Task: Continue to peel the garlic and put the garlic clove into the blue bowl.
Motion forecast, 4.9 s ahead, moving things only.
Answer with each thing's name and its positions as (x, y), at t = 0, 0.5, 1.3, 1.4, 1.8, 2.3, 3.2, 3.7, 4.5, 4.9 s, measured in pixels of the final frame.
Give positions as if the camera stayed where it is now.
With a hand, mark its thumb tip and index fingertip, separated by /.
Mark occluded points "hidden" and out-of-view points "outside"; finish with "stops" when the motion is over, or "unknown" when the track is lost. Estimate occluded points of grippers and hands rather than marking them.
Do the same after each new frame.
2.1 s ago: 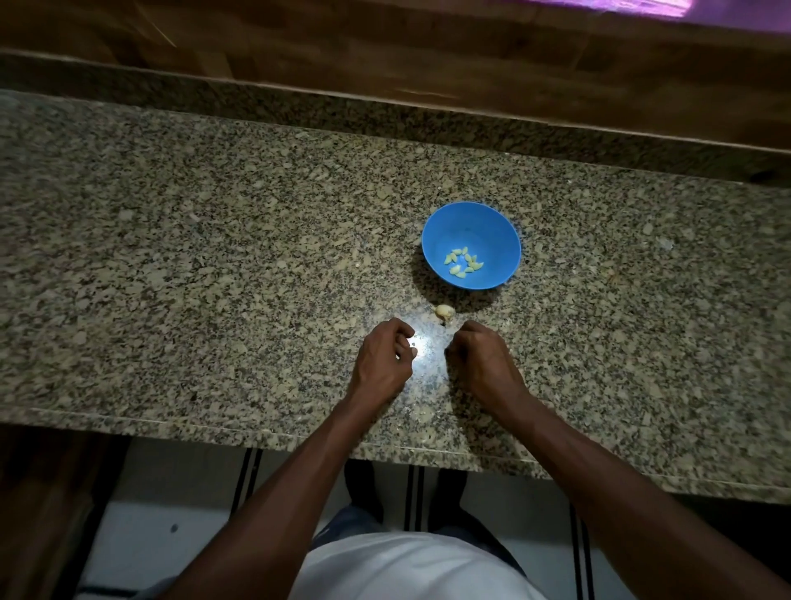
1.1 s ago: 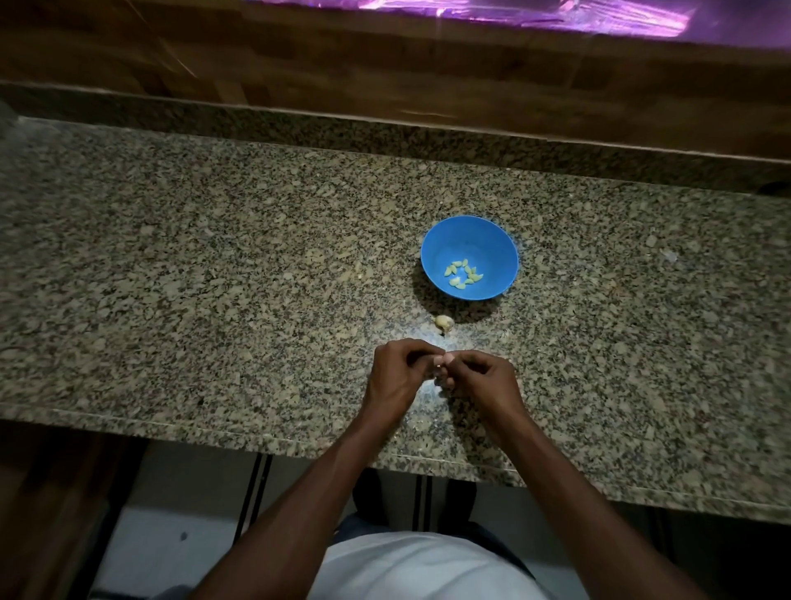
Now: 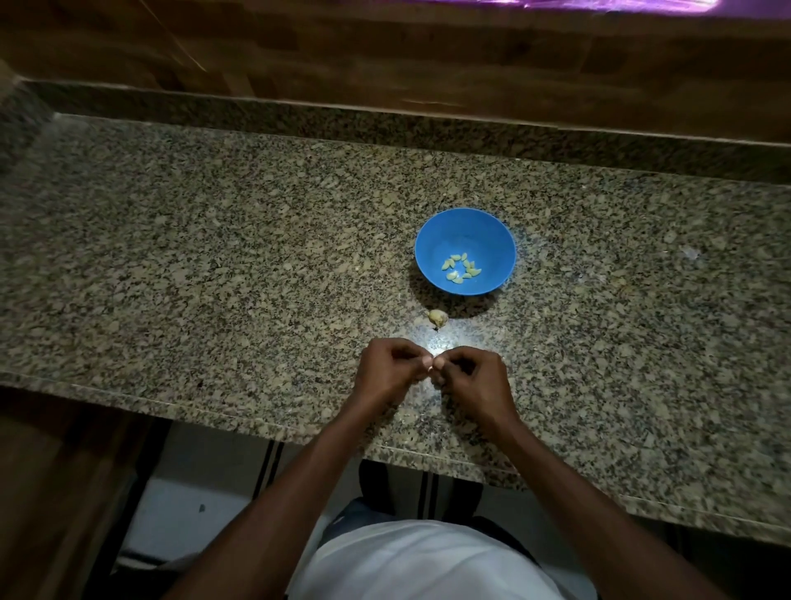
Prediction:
garlic clove: (433, 364) (428, 363) (425, 368) (425, 368) (423, 366) (423, 368) (417, 373) (420, 374) (412, 366) (404, 363)
left hand: (429, 362)/(426, 361) (419, 358)/(419, 362) (423, 373)/(421, 365) (422, 370)/(421, 367) (419, 367)/(418, 371) (412, 366)/(413, 369) (398, 369)/(411, 378) (408, 375)/(418, 369) (399, 366)/(406, 369) (399, 359)/(404, 366)
right hand: (437, 361)/(436, 368) (433, 361)/(432, 363) (430, 359)/(426, 369) (429, 360)/(425, 369) (428, 361)/(426, 367) (429, 368)/(436, 369) (423, 373)/(421, 378) (423, 371)/(424, 380) (420, 360)/(422, 370) (443, 366)/(426, 361)

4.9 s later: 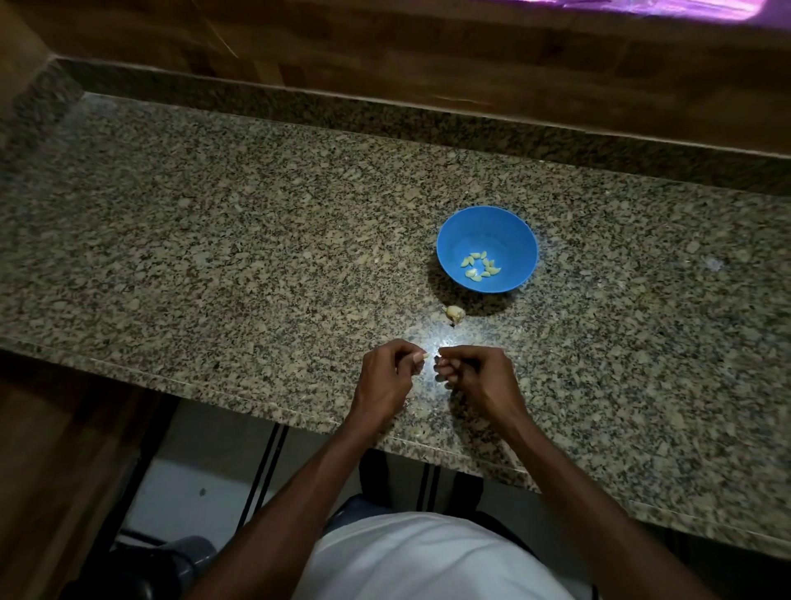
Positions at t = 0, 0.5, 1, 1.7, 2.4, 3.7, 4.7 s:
left hand: (415, 353)/(420, 359) (421, 354)/(425, 360) (421, 365)/(426, 351) (431, 354)/(425, 356) (426, 368)/(422, 368) (428, 365)/(428, 360) (422, 359)/(423, 361)
right hand: (459, 362)/(442, 356) (433, 359)/(430, 355) (441, 357)/(437, 359) (433, 357)/(431, 352) (433, 370)/(426, 358) (438, 363)/(433, 363) (429, 364)/(433, 352)

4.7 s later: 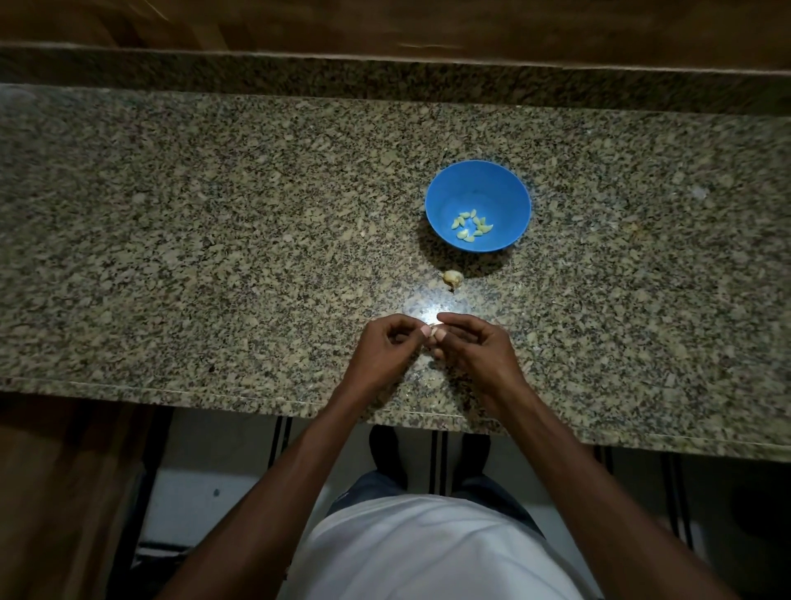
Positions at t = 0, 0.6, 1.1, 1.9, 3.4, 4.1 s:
garlic clove: (433, 332) (438, 328) (520, 276) hidden hidden hidden
papery garlic skin: hidden (422, 322) (427, 319) (440, 328) hidden hidden
left hand: (427, 329)/(429, 331) (422, 322)/(422, 326) (423, 320)/(424, 314) (442, 324)/(437, 328) (393, 363)/(408, 334) (424, 366)/(428, 354)
right hand: (436, 333)/(437, 320) (442, 330)/(443, 312) (530, 277)/(521, 273) (500, 309)/(491, 317) (448, 378)/(436, 361) (474, 367)/(459, 347)

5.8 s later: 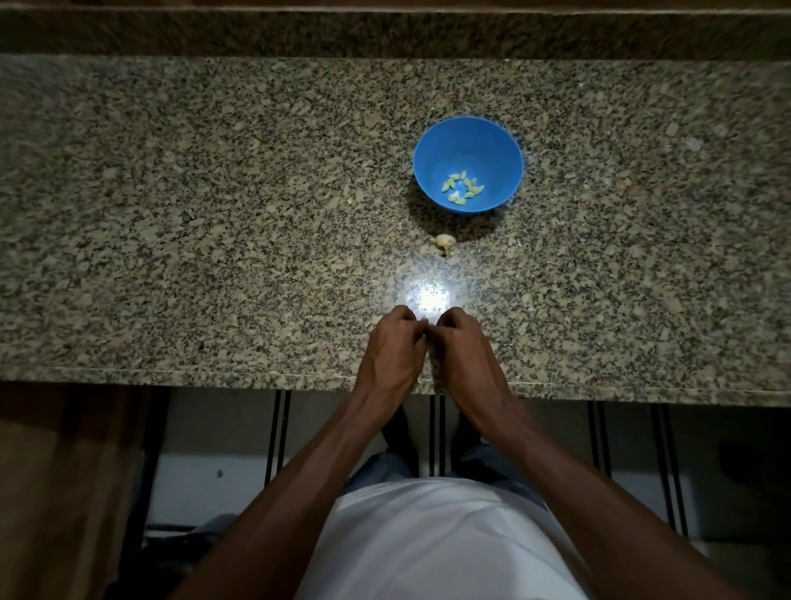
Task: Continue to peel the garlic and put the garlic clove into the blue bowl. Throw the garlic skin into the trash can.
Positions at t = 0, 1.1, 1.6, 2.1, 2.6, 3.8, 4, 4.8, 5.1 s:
papery garlic skin: hidden (364, 324) (105, 579) outside outside outside outside hidden hidden
left hand: (422, 334)/(428, 336) (357, 331)/(355, 329) (113, 597)/(107, 593) outside outside outside outside outside outside
right hand: (435, 348)/(431, 345) (373, 322)/(371, 327) (115, 570)/(105, 579) outside outside outside outside outside outside

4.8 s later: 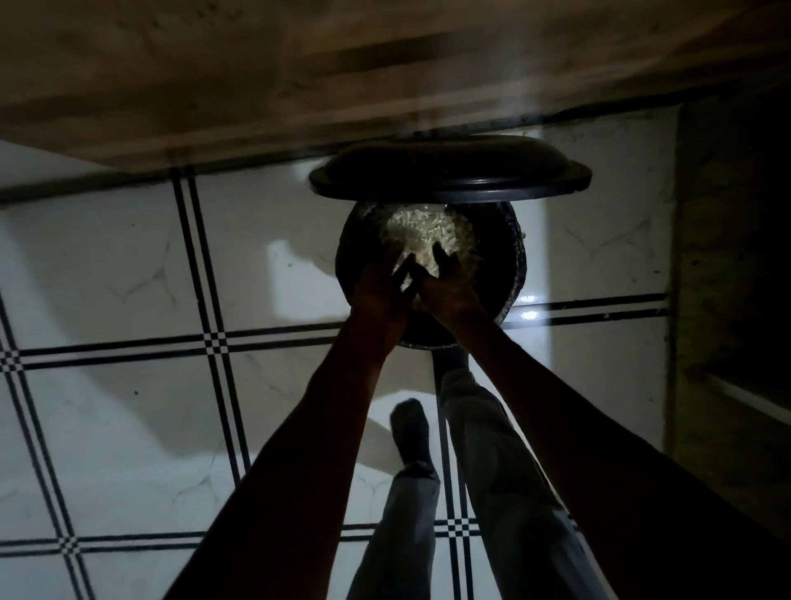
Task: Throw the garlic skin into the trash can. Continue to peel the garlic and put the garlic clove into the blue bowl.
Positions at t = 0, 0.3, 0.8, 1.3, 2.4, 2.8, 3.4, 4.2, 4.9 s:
left hand: (391, 258)/(394, 249) (402, 246)/(411, 249) (701, 418)/(690, 396) unknown
right hand: (409, 270)/(420, 241) (408, 272)/(410, 249) (776, 432)/(743, 402) unknown

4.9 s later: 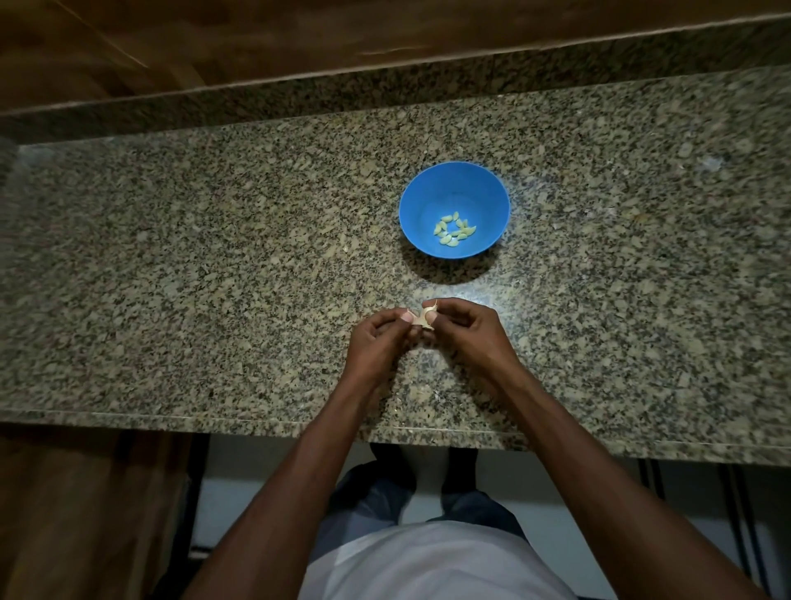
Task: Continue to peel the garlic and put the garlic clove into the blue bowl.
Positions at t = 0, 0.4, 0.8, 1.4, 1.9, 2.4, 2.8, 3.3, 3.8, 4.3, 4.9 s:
partial garlic bulb: (428, 317) (417, 300) (391, 294) stops
garlic clove: (410, 317) (397, 313) (430, 323) (447, 332) (448, 334) hidden hidden hidden hidden hidden hidden
left hand: (413, 321)/(411, 318) (397, 322)/(402, 305) (430, 323)/(416, 314) (419, 337)/(413, 322) (420, 342)/(408, 321) (420, 341)/(408, 319) (420, 341)/(407, 318) (422, 342)/(407, 319) (419, 341)/(408, 318) (426, 340)/(409, 317) (422, 333)/(412, 317)
right hand: (428, 318)/(426, 311) (437, 297)/(429, 286) (432, 327)/(432, 322) (457, 333)/(448, 331) (460, 338)/(452, 342) (457, 334)/(451, 336) (452, 332)/(449, 337) (451, 326)/(451, 334) (424, 320)/(433, 306) (442, 308)/(442, 316) (422, 330)/(429, 328)

